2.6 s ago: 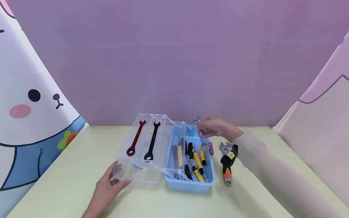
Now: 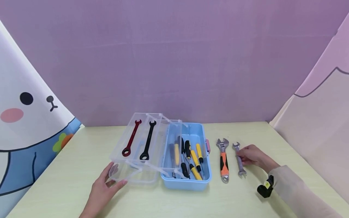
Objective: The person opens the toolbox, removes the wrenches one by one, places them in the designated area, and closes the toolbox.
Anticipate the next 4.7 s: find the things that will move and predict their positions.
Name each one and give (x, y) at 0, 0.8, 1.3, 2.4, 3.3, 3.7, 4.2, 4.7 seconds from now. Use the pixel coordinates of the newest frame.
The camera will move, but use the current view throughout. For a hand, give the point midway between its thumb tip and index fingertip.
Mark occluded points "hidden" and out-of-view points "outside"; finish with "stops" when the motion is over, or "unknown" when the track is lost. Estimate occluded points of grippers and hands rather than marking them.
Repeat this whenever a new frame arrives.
right hand: (236, 156) (240, 157) (240, 158) (240, 158) (227, 137) (213, 127) (191, 125) (174, 124)

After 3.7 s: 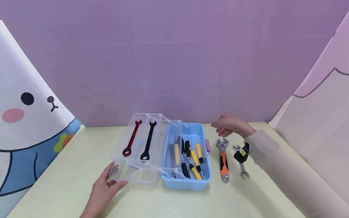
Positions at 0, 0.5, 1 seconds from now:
right hand: (212, 127) (191, 125) (174, 124)

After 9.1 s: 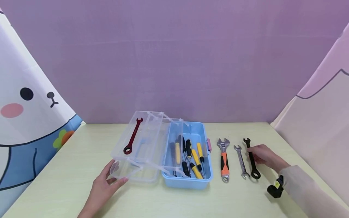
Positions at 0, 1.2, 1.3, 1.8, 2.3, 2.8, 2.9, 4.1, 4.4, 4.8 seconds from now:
right hand: (246, 153) (251, 157) (251, 156) (250, 157) (249, 157) (250, 158) (250, 158) (229, 136) (219, 130) (200, 126)

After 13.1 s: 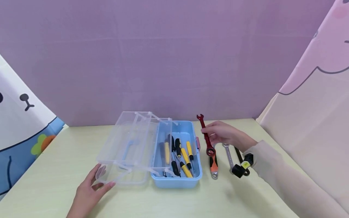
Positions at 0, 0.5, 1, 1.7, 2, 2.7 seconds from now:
red combination wrench: (206, 135) (226, 145) (244, 148) (253, 153) (253, 155) (251, 155)
right hand: (200, 134) (221, 143) (238, 146) (248, 152) (248, 154) (249, 156)

